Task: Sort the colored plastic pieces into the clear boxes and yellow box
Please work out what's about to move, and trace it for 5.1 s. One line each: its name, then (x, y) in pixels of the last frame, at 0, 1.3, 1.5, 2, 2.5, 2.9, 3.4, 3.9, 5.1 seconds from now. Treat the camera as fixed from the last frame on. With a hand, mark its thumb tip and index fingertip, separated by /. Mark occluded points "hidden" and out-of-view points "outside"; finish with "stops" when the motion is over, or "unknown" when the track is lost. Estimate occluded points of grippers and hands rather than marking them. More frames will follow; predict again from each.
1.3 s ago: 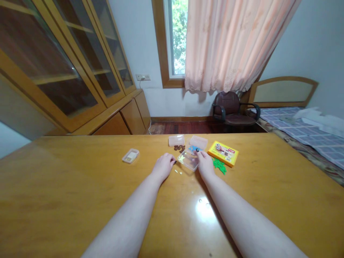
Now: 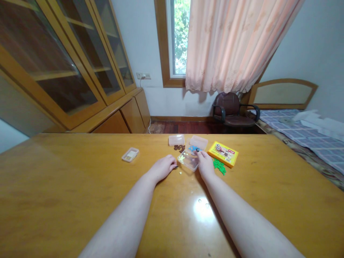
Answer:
left hand: (176, 165)/(175, 166) (153, 165)/(154, 163) (154, 164)/(156, 162) (167, 161)/(167, 162) (181, 168)/(180, 167) (182, 170)/(180, 171) (184, 169)/(177, 146) (182, 166)/(170, 143) (179, 157)/(175, 146)
right hand: (197, 151)/(194, 152) (201, 149)/(197, 150) (201, 149)/(197, 150) (198, 150)/(194, 152) (199, 150)/(195, 151) (198, 150)/(194, 152) (194, 152)/(191, 154) (202, 150)/(192, 148) (188, 158)/(187, 151)

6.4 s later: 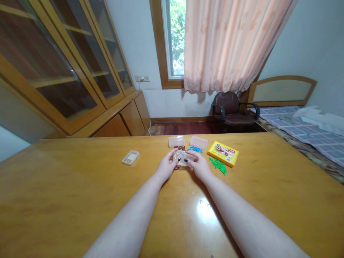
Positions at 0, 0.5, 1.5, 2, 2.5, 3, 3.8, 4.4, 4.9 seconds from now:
clear plastic box with pale yellow pieces: (184, 158) (181, 155) (161, 151) (151, 149) stops
clear hinged plastic box: (176, 141) (176, 141) (176, 141) (176, 141) (181, 140) (182, 151) (183, 160) (185, 157) (194, 151)
pile of brown plastic pieces: (180, 148) (180, 148) (180, 148) (180, 148) (180, 148) (184, 159) (182, 173) (182, 173) (191, 172)
right hand: (188, 160)/(186, 153) (188, 157)/(187, 150) (192, 154)/(191, 150) (193, 153)/(192, 151) (195, 151)/(191, 153) (199, 151)/(194, 152) (193, 153)/(191, 150) (186, 159)/(190, 150) (197, 150)/(196, 148)

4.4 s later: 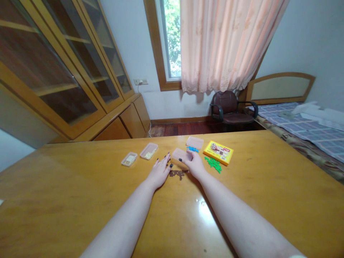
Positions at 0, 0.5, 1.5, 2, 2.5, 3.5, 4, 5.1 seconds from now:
clear hinged plastic box: (181, 158) (190, 151) (186, 150) (184, 151) (178, 157) (177, 159) stops
pile of brown plastic pieces: (178, 173) (187, 172) (183, 172) (183, 173) stops
left hand: (170, 165)/(170, 154) (192, 174)/(191, 160) (184, 172)/(186, 160) (187, 184)/(187, 164) (178, 163)/(169, 148) stops
right hand: (182, 159)/(187, 151) (192, 150)/(192, 148) (189, 152)/(190, 151) (189, 152)/(189, 151) (181, 162)/(182, 154) (183, 161)/(183, 156) stops

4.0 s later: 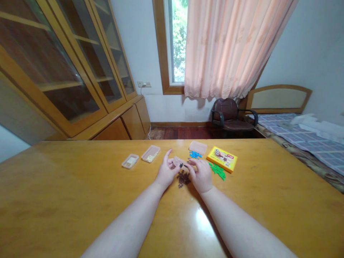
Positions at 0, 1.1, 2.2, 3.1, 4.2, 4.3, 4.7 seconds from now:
clear hinged plastic box: (183, 164) (183, 164) (185, 167) (189, 162) stops
left hand: (181, 164)/(171, 150) (182, 165)/(172, 150) (177, 162)/(178, 161) (180, 164)/(177, 152) (177, 177)/(176, 176) (178, 176)/(176, 176) (178, 173)/(176, 175)
right hand: (188, 165)/(188, 161) (189, 164)/(188, 160) (203, 155)/(201, 159) (200, 155)/(195, 158) (201, 156)/(197, 161) stops

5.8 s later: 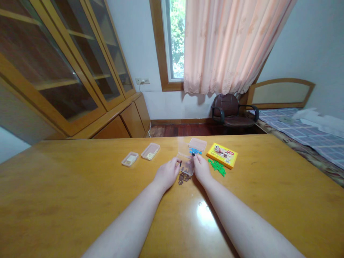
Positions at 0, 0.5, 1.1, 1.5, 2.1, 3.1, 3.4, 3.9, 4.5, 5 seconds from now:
clear hinged plastic box: (185, 163) (195, 153) (194, 154) (190, 156) (188, 158) stops
left hand: (179, 166)/(179, 163) (200, 203)/(201, 181) (189, 178)/(190, 167) (170, 163)/(174, 162) (171, 174)/(178, 173) (176, 172)/(178, 172) (174, 174)/(181, 172) (177, 173)/(181, 172) (177, 175)/(182, 173) (177, 175)/(179, 174)
right hand: (193, 155)/(190, 161) (206, 151)/(200, 156) (205, 150)/(199, 156) (199, 154)/(195, 154) (198, 154)/(193, 158) stops

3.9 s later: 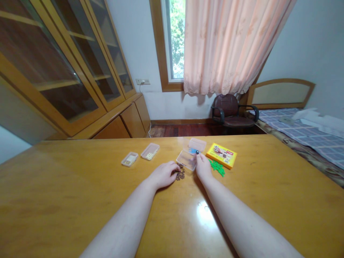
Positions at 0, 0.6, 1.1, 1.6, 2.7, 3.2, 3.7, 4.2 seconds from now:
left hand: (176, 173)/(181, 172) (176, 175)/(181, 173) (176, 175)/(178, 174) (174, 164)/(176, 160) (176, 173)/(178, 173) (174, 166)/(175, 166) (173, 163)/(174, 160) (177, 171)/(178, 169)

